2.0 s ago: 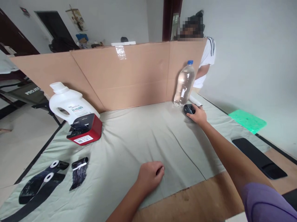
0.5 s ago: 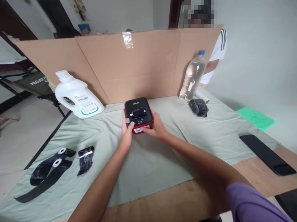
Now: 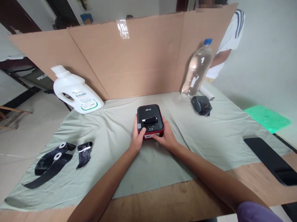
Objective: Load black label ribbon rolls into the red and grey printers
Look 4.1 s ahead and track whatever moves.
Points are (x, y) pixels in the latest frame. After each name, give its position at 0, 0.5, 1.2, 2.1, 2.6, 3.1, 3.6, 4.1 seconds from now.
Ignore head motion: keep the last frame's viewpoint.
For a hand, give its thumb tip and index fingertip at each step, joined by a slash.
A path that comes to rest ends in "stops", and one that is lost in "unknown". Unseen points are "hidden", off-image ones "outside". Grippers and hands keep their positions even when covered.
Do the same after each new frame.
red label printer with black lid: (150, 121) (148, 121) (147, 121) (147, 124) (148, 123) (148, 123) (147, 124) (145, 124)
left hand: (145, 127)/(137, 114) (143, 129)/(137, 116) (131, 131)/(135, 125) (140, 125)/(135, 133) (139, 126)/(135, 133) (139, 126)/(135, 133) (138, 124)/(136, 132) (141, 129)/(142, 125)
right hand: (150, 135)/(159, 116) (150, 135)/(159, 116) (150, 134)/(158, 116) (150, 135)/(159, 115) (150, 134)/(159, 116) (151, 134)/(159, 116) (160, 120)/(156, 117) (150, 117)/(146, 119)

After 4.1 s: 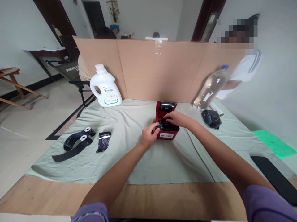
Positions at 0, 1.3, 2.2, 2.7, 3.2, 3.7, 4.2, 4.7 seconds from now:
red label printer with black lid: (167, 124) (160, 120) (157, 123) (163, 121) (167, 121) (168, 121) (168, 122) (168, 124)
black ribbon roll with curled glossy tail: (78, 137) (78, 137) (77, 137) (121, 124) (167, 126) (168, 127) (169, 130) (169, 131)
white roll with short black ribbon tail: (164, 122) (104, 119) (105, 121) stops
left hand: (158, 128)/(159, 125) (156, 127)/(161, 124) (153, 127)/(158, 124) (155, 126)/(159, 124) (162, 133)/(161, 124) (163, 133)/(166, 128) (161, 132)/(166, 132) (162, 131)/(162, 124)
right hand: (168, 120)/(163, 121) (103, 121)/(103, 118) (86, 132)/(88, 133) (124, 124)/(125, 120) (172, 120)/(171, 119) (172, 122)/(166, 121) (176, 105)/(173, 104) (175, 122)/(172, 111)

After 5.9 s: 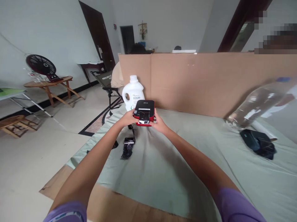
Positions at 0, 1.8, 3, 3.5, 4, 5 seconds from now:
red label printer with black lid: (145, 113) (138, 116) stops
small dark grey label printer: (258, 143) (256, 142) (195, 152) (196, 154) stops
black ribbon roll with curled glossy tail: (144, 117) (136, 118) stops
white roll with short black ribbon tail: hidden (152, 146) (138, 149) (125, 148) (110, 155) hidden
left hand: (142, 121)/(142, 111) (155, 147)/(150, 144) (134, 143)/(137, 144) (113, 138)/(120, 139) (108, 142)/(110, 144) (120, 144)/(125, 138)
right hand: (147, 121)/(153, 106) (245, 140)/(264, 136) (189, 158)/(198, 140) (214, 149)/(212, 145) (210, 148)/(208, 145) (207, 149)/(209, 145)

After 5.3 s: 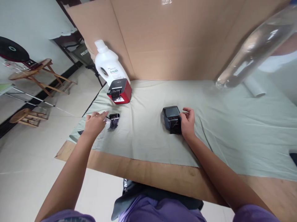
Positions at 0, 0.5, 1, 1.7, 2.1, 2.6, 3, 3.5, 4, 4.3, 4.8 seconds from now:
left hand: (106, 120)/(108, 112) (162, 115)/(164, 111) (162, 123)/(165, 114) (160, 125)/(163, 115) (159, 125)/(163, 115) (162, 122)/(164, 115) (161, 121)/(164, 115) stops
right hand: (181, 113)/(184, 110) (179, 114)/(179, 106) (178, 112)/(176, 106) (178, 112)/(178, 104) (178, 112)/(179, 105) (179, 112)/(179, 105) stops

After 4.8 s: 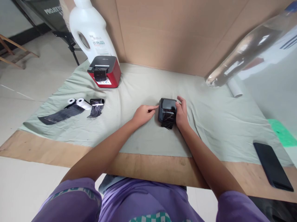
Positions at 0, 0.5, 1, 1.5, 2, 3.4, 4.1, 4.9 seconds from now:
left hand: (152, 111)/(158, 107) (154, 112)/(159, 105) (153, 114)/(158, 106) (153, 114)/(158, 106) (154, 114)/(158, 106) (155, 112)/(158, 106) (158, 107)/(156, 107) (158, 109)/(157, 110)

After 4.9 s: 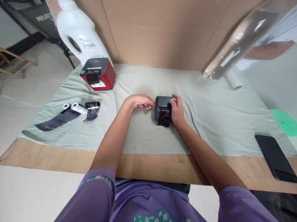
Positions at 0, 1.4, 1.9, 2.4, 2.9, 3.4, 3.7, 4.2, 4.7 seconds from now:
left hand: (154, 107)/(152, 109) (155, 109)/(153, 108) (154, 108)/(153, 109) (154, 108)/(153, 108) (154, 108)/(152, 108) (155, 105)/(154, 105) (158, 99)/(161, 96) (158, 90)/(155, 99) (163, 95)/(160, 98)

